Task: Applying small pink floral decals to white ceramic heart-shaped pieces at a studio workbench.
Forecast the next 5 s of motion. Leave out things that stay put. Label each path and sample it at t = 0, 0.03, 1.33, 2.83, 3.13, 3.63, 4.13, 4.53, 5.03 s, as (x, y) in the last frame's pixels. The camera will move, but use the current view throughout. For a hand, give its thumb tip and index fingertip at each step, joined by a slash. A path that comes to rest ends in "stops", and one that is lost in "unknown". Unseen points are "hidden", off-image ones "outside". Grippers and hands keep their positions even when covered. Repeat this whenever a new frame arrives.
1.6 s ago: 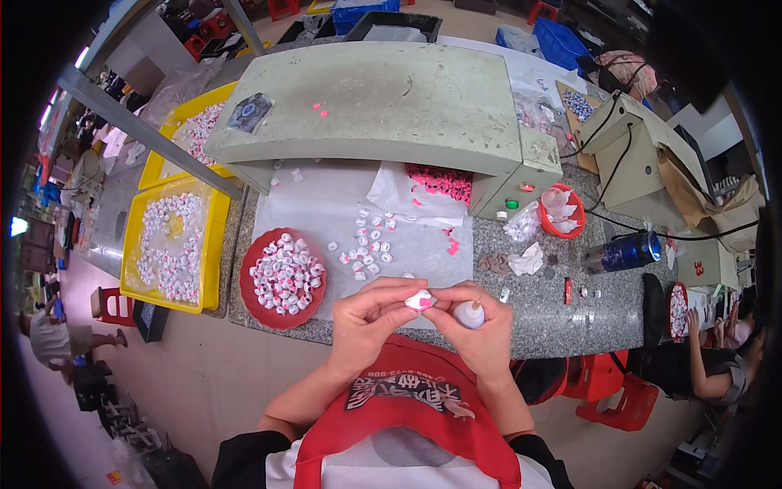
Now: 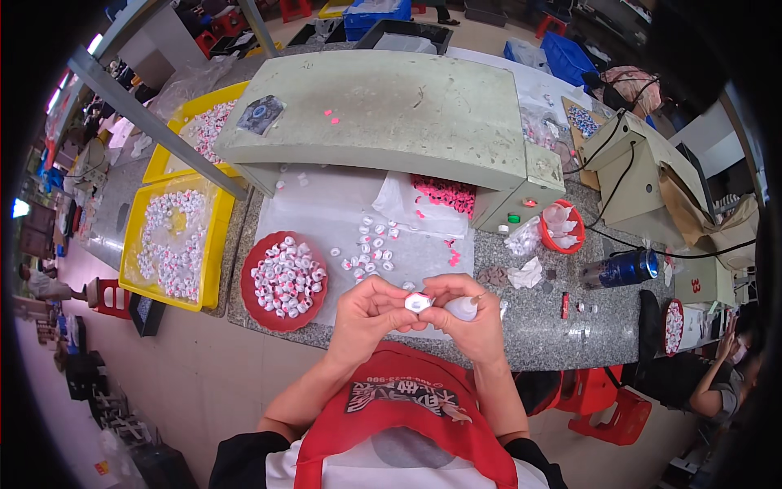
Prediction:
translucent glue bottle: (462, 308) (461, 309) (448, 290) (478, 310) (456, 318) (432, 315) (352, 310) (364, 300) (408, 305)
white ceramic piece: hidden hidden hidden hidden (265, 265) (280, 302) (320, 316) (330, 304) (293, 251)
left hand: (409, 313)/(409, 293) (408, 313)/(409, 292) (356, 254)/(355, 254) (285, 269)/(280, 268) (259, 273)/(268, 262) (269, 311)/(276, 285) (312, 317)/(315, 309) (316, 302)/(326, 294) (295, 249)/(286, 240)
right hand: (424, 310)/(427, 291) (423, 310)/(426, 290) (429, 291)/(432, 281) (459, 310)/(462, 306) (438, 315)/(441, 310) (404, 313)/(408, 307) (329, 308)/(326, 306) (340, 298)/(336, 298) (385, 300)/(386, 296)

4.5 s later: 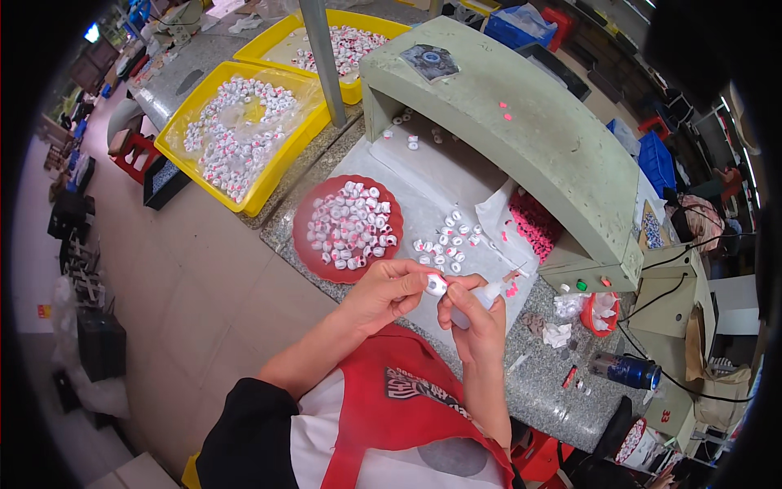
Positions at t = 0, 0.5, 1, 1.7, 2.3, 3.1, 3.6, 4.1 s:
translucent glue bottle: (480, 300) (488, 317) (492, 320) (488, 322) (520, 310) (563, 385) (555, 396) (549, 399)
white ceramic piece: (436, 285) (370, 202) hidden hidden hidden hidden hidden hidden
white ceramic piece: hidden hidden (376, 217) (364, 223) (461, 258) (522, 307) stops
left hand: (419, 276)/(431, 272) (374, 201)/(369, 188) (363, 196)/(386, 207) (357, 208)/(376, 216) (462, 257)/(482, 239) (514, 307)/(531, 281) (506, 318)/(523, 278) (511, 324)/(526, 293)
right hand: (457, 285)/(449, 283) (470, 303)/(468, 299) (474, 305)/(472, 302) (472, 309)/(471, 304) (500, 308)/(523, 287) (555, 387)/(572, 365) (540, 395)/(559, 378) (537, 387)/(554, 377)

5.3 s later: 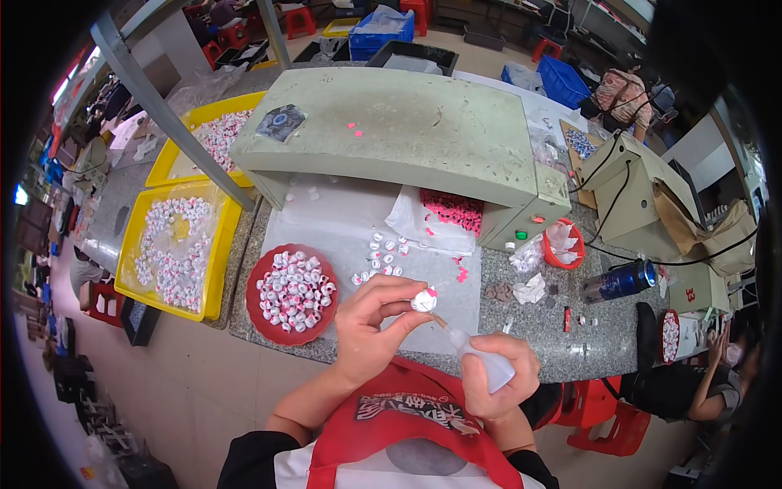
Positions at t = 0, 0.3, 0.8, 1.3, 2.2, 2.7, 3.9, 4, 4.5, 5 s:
translucent glue bottle: (486, 363) (489, 364) (491, 364) (493, 363) (467, 277) (479, 317) (474, 339) (473, 339) (466, 329) (469, 331)
white ceramic piece: (424, 300) (419, 299) (420, 298) (414, 296) (405, 293) (426, 296) (429, 319) (428, 319) (423, 312) (431, 320)
right hand: (466, 353)/(480, 339) (467, 353)/(481, 338) (468, 353)/(483, 340) (472, 352)/(486, 338) (461, 278)/(470, 274) (449, 311)/(449, 303) (438, 329)/(445, 318) (438, 328)/(444, 318) (433, 323)/(439, 312) (432, 333)/(441, 313)

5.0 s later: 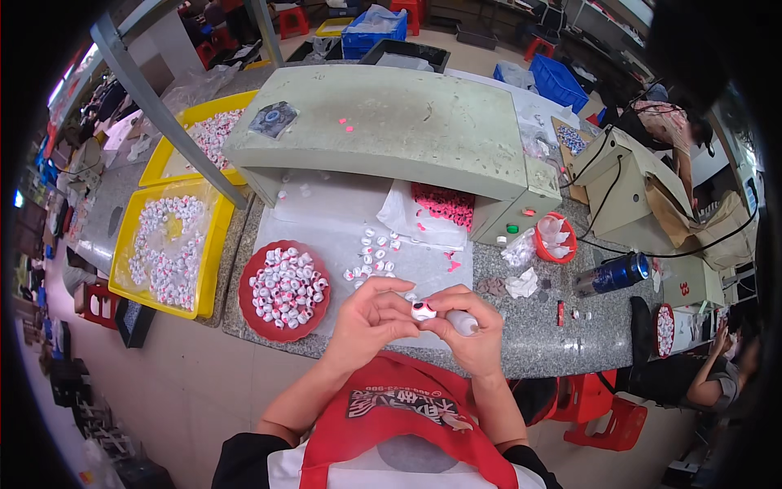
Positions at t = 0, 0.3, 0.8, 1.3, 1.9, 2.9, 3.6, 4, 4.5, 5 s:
translucent glue bottle: (462, 322) (456, 318) (395, 302) (446, 300) (472, 358) (471, 336) (474, 339) (475, 330) (462, 274) (460, 284)
white ceramic piece: (423, 311) (416, 312) (333, 292) hidden hidden hidden hidden hidden hidden hidden
white ceramic piece: hidden hidden hidden hidden (409, 295) (408, 283) (406, 286) (407, 281) (410, 277) (406, 285)
left hand: (410, 316)/(412, 290) (408, 321)/(412, 302) (334, 297)/(332, 288) (366, 251)/(363, 245) (408, 309)/(401, 279) (407, 295)/(404, 271) (403, 302)/(400, 273) (407, 292)/(402, 267) (411, 290)/(405, 267) (408, 297)/(402, 274)
right hand: (424, 324)/(433, 304) (420, 323)/(422, 306) (375, 306)/(380, 299) (431, 303)/(441, 288) (458, 355)/(472, 335) (453, 324)/(465, 312) (457, 326)/(469, 315) (455, 323)/(464, 312) (455, 274)/(460, 273) (454, 284)/(461, 282)

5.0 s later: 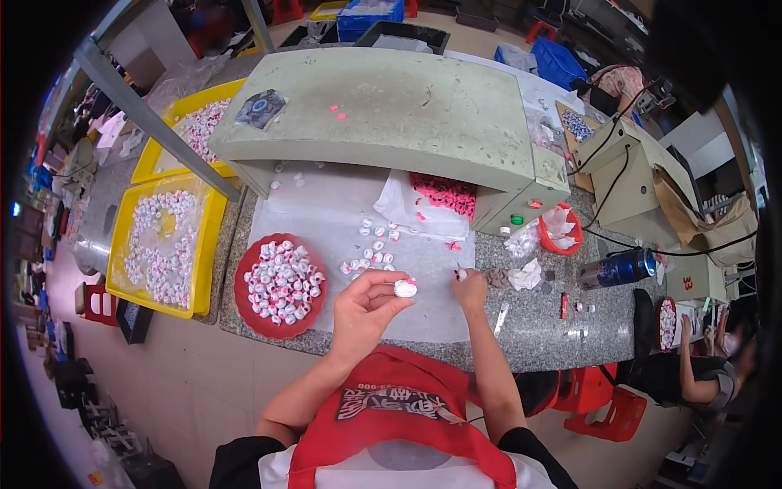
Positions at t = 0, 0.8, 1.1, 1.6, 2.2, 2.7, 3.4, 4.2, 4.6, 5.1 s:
translucent glue bottle: (462, 275) (468, 304) (467, 313) (467, 319) (463, 314) (456, 308) (415, 289) (460, 363) (462, 364) (460, 358)
white ceramic piece: (406, 287) (414, 294) (418, 299) (419, 303) (419, 300) (413, 309) hidden hidden hidden hidden
left hand: (407, 300)/(401, 276) (411, 306)/(413, 282) (410, 315)/(413, 289) (411, 311)/(420, 297) (408, 310)/(407, 283) (405, 316)/(403, 300) (337, 256)/(331, 244) (394, 312)/(385, 277) (394, 313)/(387, 283) (389, 306)/(386, 278)
right hand: (456, 275)/(463, 273) (426, 305)/(432, 299) (426, 309)/(434, 302) (429, 315)/(433, 301) (422, 312)/(430, 292) (418, 310)/(421, 300) (387, 293)/(397, 285) (442, 354)/(454, 335) (441, 351)/(451, 341) (441, 344)/(450, 336)

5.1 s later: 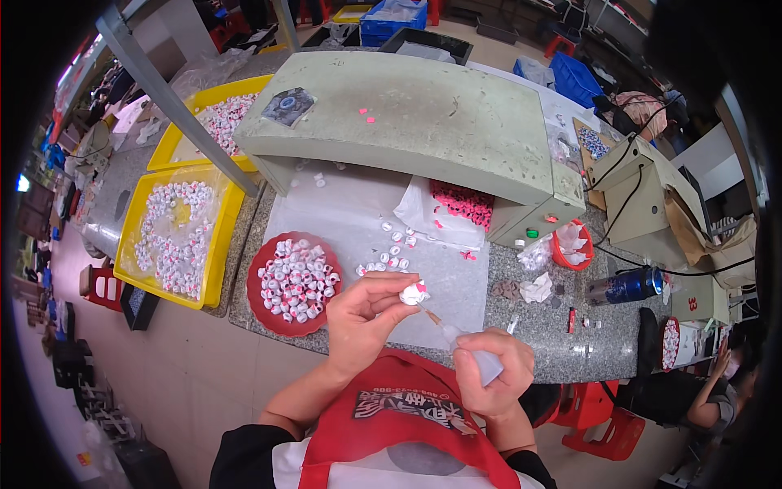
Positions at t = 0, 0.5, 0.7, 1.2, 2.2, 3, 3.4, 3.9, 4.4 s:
translucent glue bottle: (478, 359) (481, 361) (485, 360) (494, 318) (494, 308) (496, 338) (489, 341) (480, 341) (471, 345)
white ceramic piece: (414, 293) (417, 296) (414, 296) (407, 286) (427, 295) (443, 316) (442, 318) (439, 321) (436, 320)
small pink decal: hidden hidden hidden hidden (455, 297) (443, 325) stops
left hand: (410, 307)/(408, 280) (412, 313)/(410, 282) (410, 314)/(408, 283) (405, 301)/(402, 274) (424, 310)/(422, 287) (436, 329)/(440, 308) (434, 332)/(439, 309) (434, 329)/(441, 311) (427, 320)/(434, 299)
right hand: (460, 346)/(469, 338) (463, 348)/(474, 340) (467, 347)/(476, 340) (485, 316)/(488, 308) (466, 302)/(463, 299) (458, 327)/(465, 320) (455, 326)/(464, 318) (448, 332)/(452, 320) (441, 331)/(449, 315)

